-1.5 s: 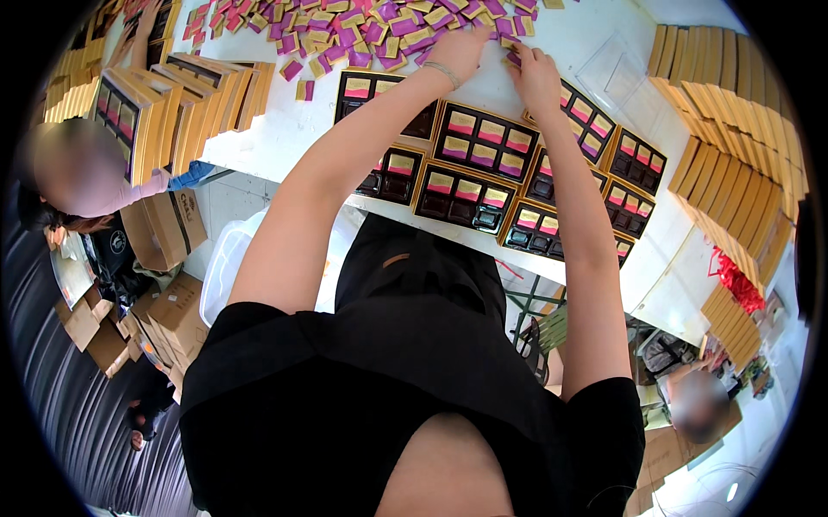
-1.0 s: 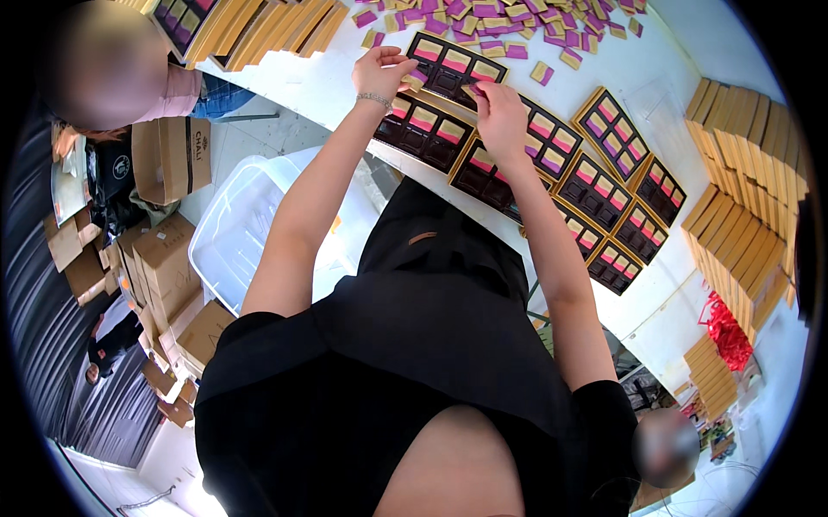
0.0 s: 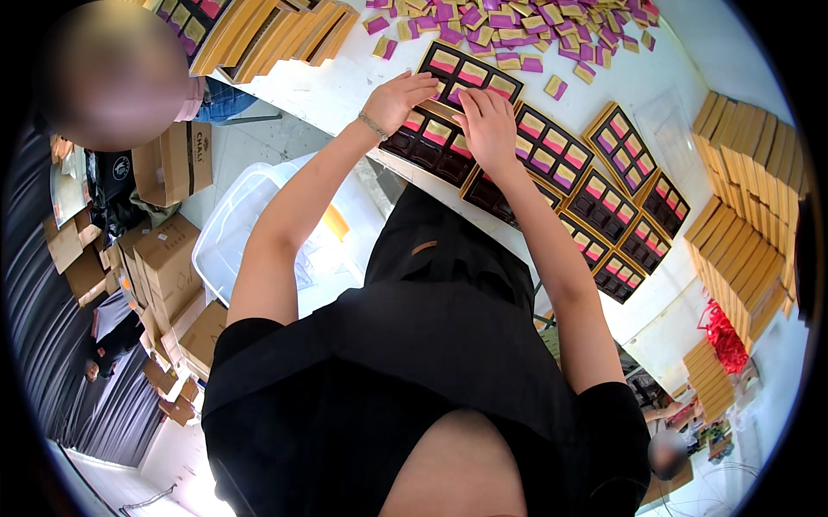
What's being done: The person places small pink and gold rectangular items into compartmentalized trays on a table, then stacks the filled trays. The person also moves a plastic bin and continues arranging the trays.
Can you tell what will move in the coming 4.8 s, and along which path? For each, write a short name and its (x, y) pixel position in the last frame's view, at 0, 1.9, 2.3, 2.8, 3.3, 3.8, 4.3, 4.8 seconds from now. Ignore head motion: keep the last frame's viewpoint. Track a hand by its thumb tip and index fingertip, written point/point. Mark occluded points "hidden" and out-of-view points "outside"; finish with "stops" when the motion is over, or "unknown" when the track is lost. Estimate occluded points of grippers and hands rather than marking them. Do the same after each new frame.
purple and gold packet: (555, 88) (555, 92) (522, 104) (491, 117) (490, 114) (489, 111) stops
purple and gold packet: hidden (532, 64) (532, 64) (532, 64) (532, 59) (481, 115) (471, 134) (462, 152)
left hand: (416, 101)/(437, 89) (441, 110)/(462, 92) (451, 125)/(466, 100) (464, 137)/(487, 112) (498, 160)/(496, 111) (477, 114)/(472, 96) (451, 176)/(465, 158) (439, 191)/(463, 173)
right hand: (458, 118)/(464, 96) (552, 95)/(562, 82) (533, 106)/(534, 99) (503, 127)/(502, 122) (534, 67)/(536, 57) (493, 110)/(487, 104) (518, 108)/(516, 101) (522, 65)/(518, 52)

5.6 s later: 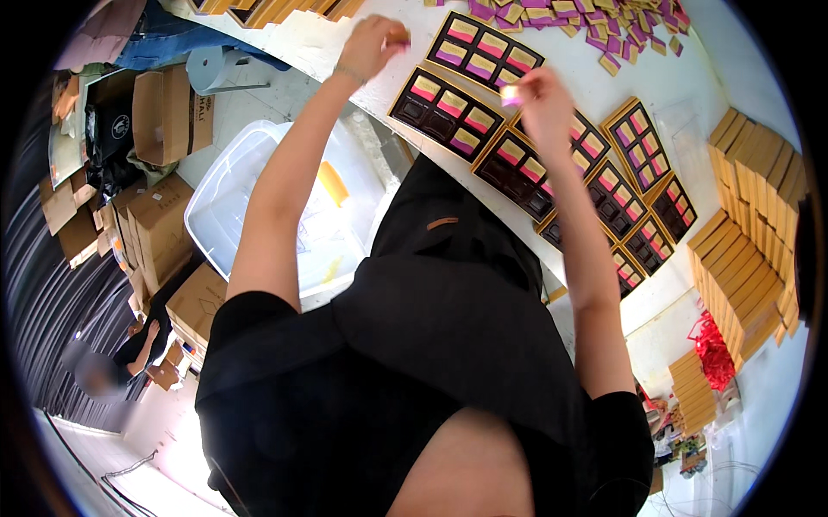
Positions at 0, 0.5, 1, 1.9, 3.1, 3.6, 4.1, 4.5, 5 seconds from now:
purple and gold packet: (400, 39) (404, 73) (408, 111) stops
purple and gold packet: (511, 94) (474, 108) (436, 125) stops
purple and gold packet: hidden hidden hidden (489, 151) hidden (496, 171) stops
purple and gold packet: hidden hidden hidden (534, 138) (518, 186) stops
purple and gold packet: hidden hidden hidden hidden hidden hidden (566, 71) (563, 69) (617, 156)
left hand: (401, 52)/(398, 34) (410, 143)/(423, 109) (396, 51)/(394, 27) (479, 141)/(487, 126) (497, 182)/(520, 164) (537, 25)/(539, 11) (523, 209)/(535, 198) (510, 214)/(537, 207) (565, 33)/(565, 27)
right hand: (519, 82)/(522, 79) (437, 157)/(441, 125) (449, 51)/(447, 38) (538, 135)/(543, 136) (575, 93)/(577, 75) (572, 36)/(568, 23) (621, 161)/(625, 155) (565, 81)/(570, 70) (607, 160)/(619, 153)

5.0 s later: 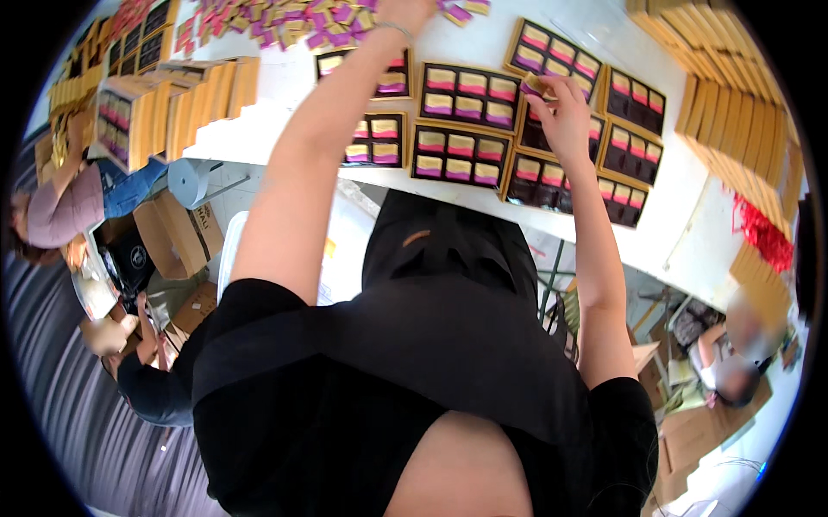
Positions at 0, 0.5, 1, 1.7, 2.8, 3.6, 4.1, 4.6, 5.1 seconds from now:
purple and gold packet: (533, 87) (568, 144) (563, 141) hidden (565, 143) stops
purple and gold packet: hidden hidden hidden hidden (552, 130) (521, 188) (520, 188) (522, 192) (523, 195)
left hand: (431, 6)/(428, 1) (531, 139)/(555, 139) (517, 175)/(541, 148) (415, 21)/(418, 0) (547, 134)/(549, 119) (508, 211)/(526, 199) (504, 210)/(521, 198) (504, 203)/(523, 188) (418, 25)/(415, 11)
right hand: (529, 96)/(539, 82) (566, 157)/(573, 138) (552, 166)/(564, 143) (527, 96)/(527, 79) (591, 142)/(592, 135) (558, 203)/(562, 192) (526, 212)/(532, 204) (527, 217)/(541, 193) outside

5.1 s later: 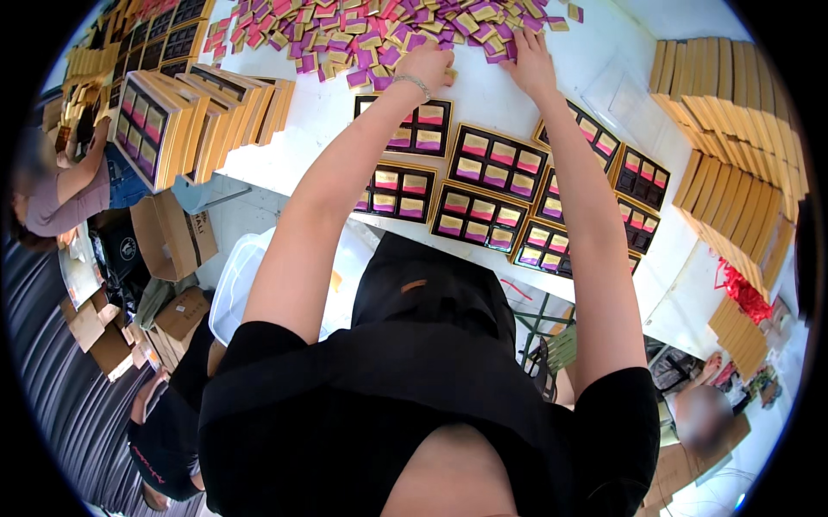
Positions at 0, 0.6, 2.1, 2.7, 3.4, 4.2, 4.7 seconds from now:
purple and gold packet: hidden (470, 82) (571, 265) hidden hidden (569, 267) (569, 267)
purple and gold packet: hidden (506, 78) (608, 257) (625, 228) hidden hidden (630, 234)
purple and gold packet: hidden (487, 80) hidden (612, 221) hidden hidden (618, 230)
purple and gold packet: hidden hidden hidden hidden hidden (476, 67) (624, 171)
purple and gold packet: hidden hidden hidden hidden hidden (509, 91) (654, 191)
left hand: (449, 79)/(447, 64) (471, 93)/(463, 71) (563, 259)/(564, 250) (609, 228)/(617, 216) (601, 241)/(612, 225) (481, 67)/(477, 57) (621, 175)/(623, 165)
right hand: (510, 57)/(515, 33) (512, 89)/(511, 65) (614, 259)/(615, 252) (625, 243)/(629, 226) (611, 245)/(623, 227) (517, 97)/(512, 91) (650, 189)/(649, 175)

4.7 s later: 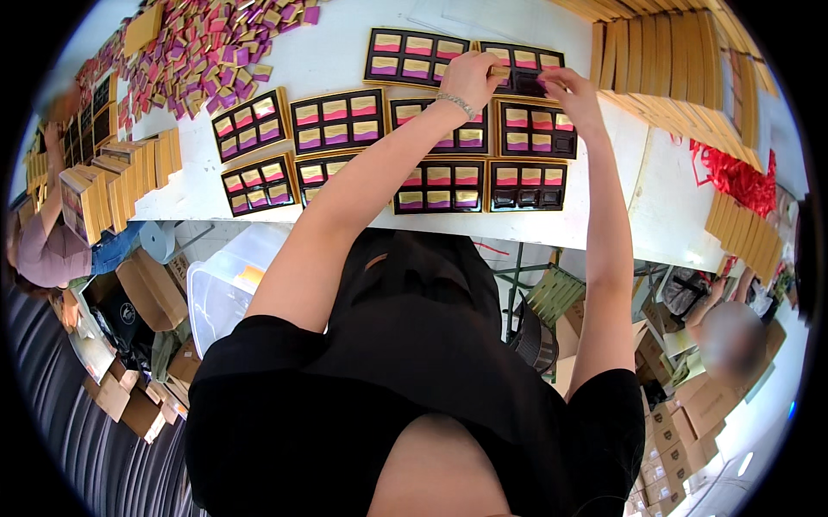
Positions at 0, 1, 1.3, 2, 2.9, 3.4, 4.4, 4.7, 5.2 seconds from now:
purple and gold packet: (549, 81) hidden hidden hidden hidden (520, 80) hidden hidden hidden
purple and gold packet: hidden hidden hidden (366, 21) (596, 112) (548, 86) stops
purple and gold packet: hidden hidden hidden (353, 1) (546, 149) (558, 141) stops
purple and gold packet: hidden hidden hidden hidden hidden hidden (323, 36) (431, 84) (505, 194)
left hand: (495, 79)/(494, 68) (494, 97)/(488, 58) (317, 31)/(315, 10) (356, 11)/outside (548, 144)/(550, 128) (428, 55)/(432, 46) (318, 38)/(316, 32) (416, 52)/(415, 48) (322, 67)/(304, 54)
right hand: (545, 83)/(539, 68) (520, 91)/(521, 69) (360, 8)/outside (372, 6)/(369, 5) (584, 102)/(590, 103) (541, 167)/(554, 145) (509, 76)/(530, 52) (443, 74)/(438, 50) (513, 193)/(516, 193)

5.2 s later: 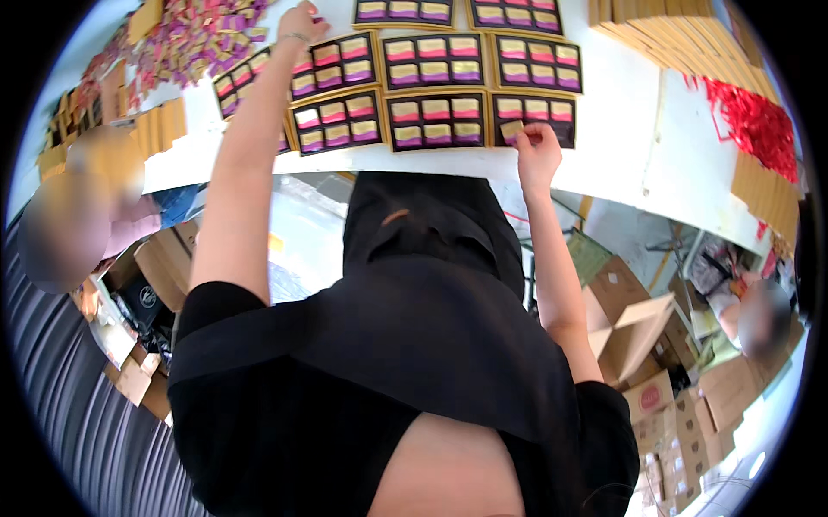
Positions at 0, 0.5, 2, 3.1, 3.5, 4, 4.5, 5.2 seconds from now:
black and gold compartment tray: (404, 6) (404, 6) (404, 6) (413, 2) outside outside outside outside
left hand: (322, 27)/(304, 17) (315, 15)/(307, 16) (534, 135)/(544, 124) (400, 24)/outside (359, 27)/outside outside outside outside
right hand: (523, 134)/(526, 134) (493, 164)/(508, 131) (571, 154)/(582, 144) outside outside outside (379, 19)/outside (365, 22)/outside

